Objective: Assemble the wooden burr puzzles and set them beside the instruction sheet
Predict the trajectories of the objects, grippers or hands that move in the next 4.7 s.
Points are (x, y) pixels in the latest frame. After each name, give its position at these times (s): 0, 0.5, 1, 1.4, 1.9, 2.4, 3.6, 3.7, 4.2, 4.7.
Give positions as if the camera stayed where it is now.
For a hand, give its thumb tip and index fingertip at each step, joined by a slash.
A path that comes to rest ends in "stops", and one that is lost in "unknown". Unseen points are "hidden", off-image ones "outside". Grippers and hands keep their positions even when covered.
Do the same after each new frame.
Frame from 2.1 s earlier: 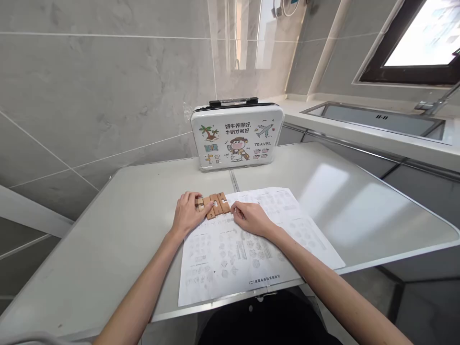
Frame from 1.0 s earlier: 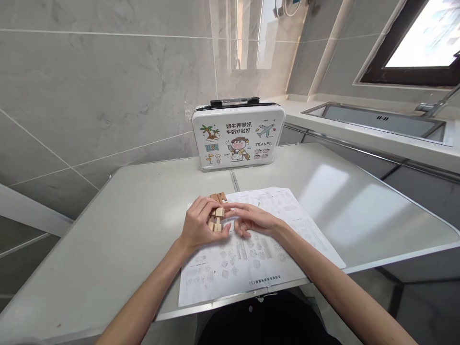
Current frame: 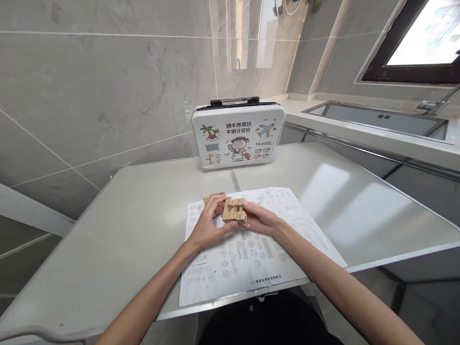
light wooden burr puzzle: (234, 211) (233, 204) (231, 204) (234, 211) (231, 204) (227, 209) (231, 205) (230, 205) (228, 202) (229, 208)
left hand: (238, 222)/(231, 200) (232, 213)/(222, 193) (229, 210)/(225, 192) (231, 209)/(234, 209) (226, 204)/(227, 207) (231, 208)/(230, 211) (224, 202)/(224, 201) (222, 199)/(224, 199) (232, 211)/(237, 200) (230, 206)/(235, 200)
right hand: (242, 203)/(232, 209) (240, 193)/(231, 201) (237, 198)/(244, 212) (235, 204)/(239, 223) (243, 193)/(235, 199) (237, 209)/(231, 219) (230, 212)/(231, 209) (232, 207)/(231, 207) (236, 199)/(240, 210) (235, 200)/(240, 216)

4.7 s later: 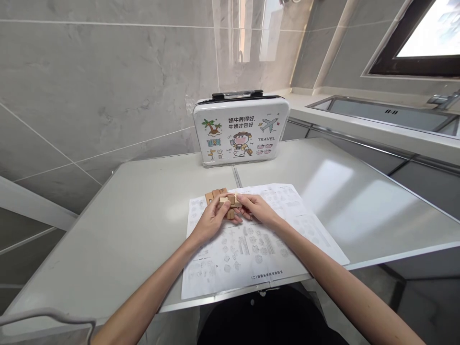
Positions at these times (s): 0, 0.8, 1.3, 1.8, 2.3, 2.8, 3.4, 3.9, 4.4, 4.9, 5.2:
light wooden burr puzzle: (230, 203) (230, 205) (221, 198) (219, 197) (219, 196) (227, 202) (229, 204) (232, 208) (230, 206) (230, 206) (241, 186)
left hand: (232, 201)/(237, 195) (243, 220)/(236, 198) (229, 199)/(224, 191) (227, 198)/(222, 190) (230, 201)/(220, 188) (239, 213)/(228, 191) (240, 218)/(230, 193) (243, 223)/(236, 197) (243, 219)/(233, 196) (241, 218)/(235, 193) (235, 212)/(224, 187)
right hand: (236, 195)/(241, 212) (236, 196)/(244, 214) (242, 191)/(243, 204) (240, 203)/(232, 196) (241, 192)/(238, 202) (241, 195)/(236, 206) (240, 201)/(236, 209) (238, 213)/(230, 209) (238, 199)/(232, 210) (236, 201)/(245, 214) (248, 184)/(249, 196)

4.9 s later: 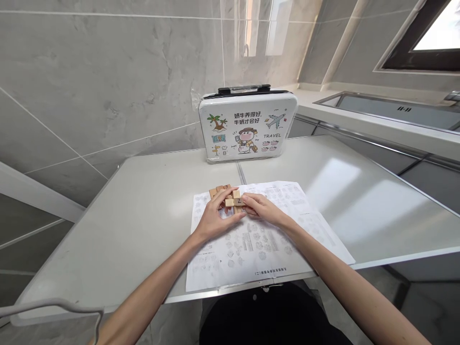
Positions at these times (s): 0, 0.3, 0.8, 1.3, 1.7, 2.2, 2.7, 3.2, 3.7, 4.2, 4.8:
light wooden burr puzzle: (235, 201) (246, 182) (282, 176) (293, 179) stops
flat brown slotted puzzle piece: (213, 194) (213, 194) (213, 194) (213, 194) (213, 194) (211, 196) (210, 189) (211, 187) (218, 190) (222, 191) (223, 195)
flat brown notched puzzle piece: (228, 188) (228, 188) (228, 188) (228, 188) (228, 188) (228, 188) (228, 197) (222, 196) (224, 198) (227, 199) (231, 199)
left hand: (245, 214)/(240, 189) (239, 208)/(228, 183) (233, 207)/(224, 185) (232, 204)/(225, 185) (228, 209)/(220, 183) (220, 207)/(212, 182) (211, 186)/(214, 179) (200, 178)/(218, 181) (209, 183)/(228, 188) (213, 189)/(228, 182) (224, 208)/(224, 178)
right hand: (241, 197)/(249, 210) (253, 180)/(254, 193) (279, 170)/(279, 180) (289, 173)/(289, 179) (291, 173)/(289, 178) (243, 194)/(244, 190) (234, 209)/(229, 199) (234, 207)/(233, 199) (237, 210)/(237, 200) (238, 208)/(236, 197) (242, 205)/(238, 201)

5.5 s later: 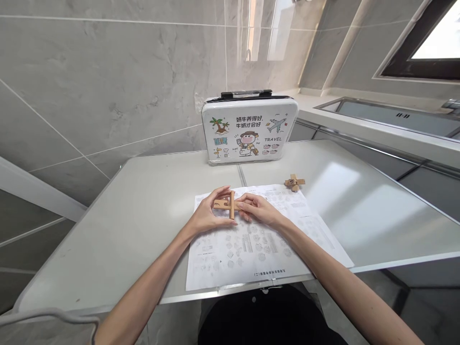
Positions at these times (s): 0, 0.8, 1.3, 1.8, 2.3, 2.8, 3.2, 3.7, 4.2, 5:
flat brown slotted puzzle piece: (232, 205) (232, 205) (233, 205) (235, 200) (241, 191) (243, 189) (242, 189) (239, 194) (232, 205) (226, 213)
flat brown notched puzzle piece: (224, 199) (224, 199) (224, 199) (224, 199) (224, 199) (208, 186) (207, 187) (212, 192) (220, 208) (223, 213)
flat brown notched puzzle piece: (227, 204) (227, 205) (228, 205) (230, 198) (236, 189) (238, 187) (238, 187) (236, 193) (229, 205) (222, 217)
left hand: (237, 226)/(233, 188) (238, 226)/(233, 188) (238, 226)/(233, 188) (237, 227)/(228, 183) (230, 209)/(222, 188) (211, 190)/(208, 180) (211, 183)/(212, 182) (213, 186)/(212, 197) (214, 185)/(214, 203) (219, 190)/(219, 205)
right hand: (238, 204)/(237, 206) (238, 204)/(236, 207) (239, 203)/(236, 207) (242, 197)/(238, 200) (246, 191)/(244, 191) (248, 188)/(246, 189) (248, 189)/(246, 189) (245, 193)/(242, 192) (238, 203)/(234, 203) (234, 213)/(228, 215)

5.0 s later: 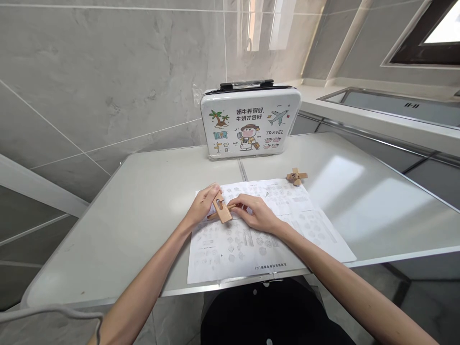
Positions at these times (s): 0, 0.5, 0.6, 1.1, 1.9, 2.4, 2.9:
flat brown slotted puzzle piece: (226, 208) (228, 209) (228, 208) (232, 193) (260, 169) (275, 169) (278, 170)
flat brown notched puzzle piece: (222, 208) (227, 211) (228, 209) (232, 197) (261, 171) (275, 171) (278, 171)
flat brown notched puzzle piece: (222, 212) (224, 208) (225, 208) (229, 195) (260, 170) (274, 171) (278, 170)
left hand: (219, 185)/(219, 200) (228, 190)/(221, 203) (226, 188)/(226, 196) (237, 210)/(230, 181) (229, 194)/(224, 183) (230, 195)/(227, 189) (230, 196)/(227, 189)
right hand: (233, 208)/(228, 210) (233, 207)/(231, 207) (234, 206)/(232, 206) (240, 195)/(237, 195) (265, 175)/(266, 179) (272, 173)/(272, 176) (276, 175)/(277, 170)

